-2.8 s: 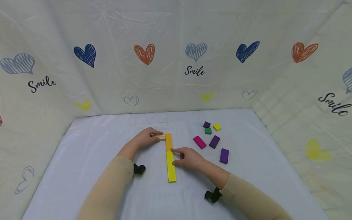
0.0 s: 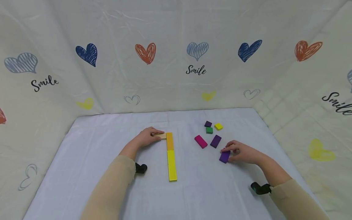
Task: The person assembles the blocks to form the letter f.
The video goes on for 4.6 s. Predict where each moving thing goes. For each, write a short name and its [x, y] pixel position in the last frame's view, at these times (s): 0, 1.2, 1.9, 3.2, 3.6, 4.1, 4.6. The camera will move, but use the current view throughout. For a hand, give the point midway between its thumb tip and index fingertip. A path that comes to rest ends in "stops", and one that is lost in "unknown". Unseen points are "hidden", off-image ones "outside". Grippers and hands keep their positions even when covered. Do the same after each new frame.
purple rectangular block: [224, 156] [223, 157] [216, 147] [183, 135] [180, 135] stops
right hand: [229, 156] [229, 157] [223, 149] [188, 136] [184, 136] stops

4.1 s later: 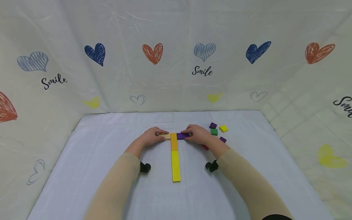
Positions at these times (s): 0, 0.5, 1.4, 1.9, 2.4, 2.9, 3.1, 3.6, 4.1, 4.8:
magenta rectangular block: [206, 147] [206, 147] [206, 147] [204, 143] [204, 143] [203, 143] [204, 143] [203, 137] [192, 128] [177, 124]
right hand: [187, 137] [187, 136] [204, 139] [209, 141] [208, 142] [207, 142] [206, 141] [207, 132] [197, 124] [180, 121]

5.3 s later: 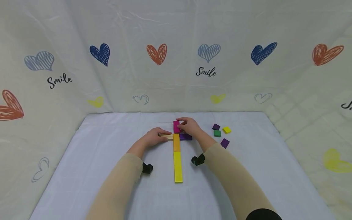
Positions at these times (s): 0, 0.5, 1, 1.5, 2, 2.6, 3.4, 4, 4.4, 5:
right hand: [181, 123] [181, 125] [181, 126] [181, 126] [186, 126] [206, 133] [227, 142] [227, 144] [226, 143] [228, 140]

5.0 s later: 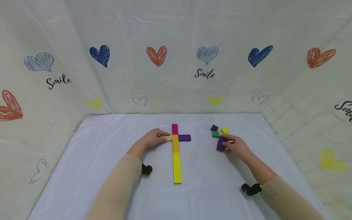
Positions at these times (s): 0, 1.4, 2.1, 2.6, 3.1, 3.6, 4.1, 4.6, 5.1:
dark purple rectangular block: [221, 144] [187, 118] [178, 117] stops
right hand: [226, 140] [192, 114] [184, 114] [182, 116] [182, 117] [183, 116] [186, 116] [201, 122] [221, 128]

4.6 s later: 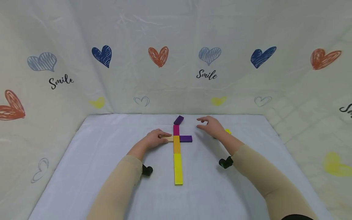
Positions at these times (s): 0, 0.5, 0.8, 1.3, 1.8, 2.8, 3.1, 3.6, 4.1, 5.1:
small yellow square block: [228, 131] [228, 131] [228, 131] [227, 132] [228, 131] [212, 121] [202, 120] [193, 120] [189, 118] [187, 117]
right hand: [202, 123] [223, 129] [230, 131] [231, 132] [232, 131] [217, 121] [206, 120] [198, 119] [194, 118] [193, 116]

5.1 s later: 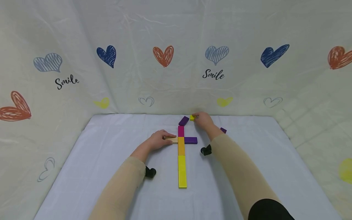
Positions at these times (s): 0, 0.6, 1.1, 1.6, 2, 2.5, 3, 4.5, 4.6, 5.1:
small dark purple square block: [223, 130] [223, 130] [223, 130] [223, 130] [223, 130] [223, 130] [223, 130] [223, 129] [223, 128] [219, 124]
right hand: [199, 117] [198, 117] [197, 117] [198, 117] [202, 117] [218, 123] [231, 130] [227, 129] [227, 128] [223, 124]

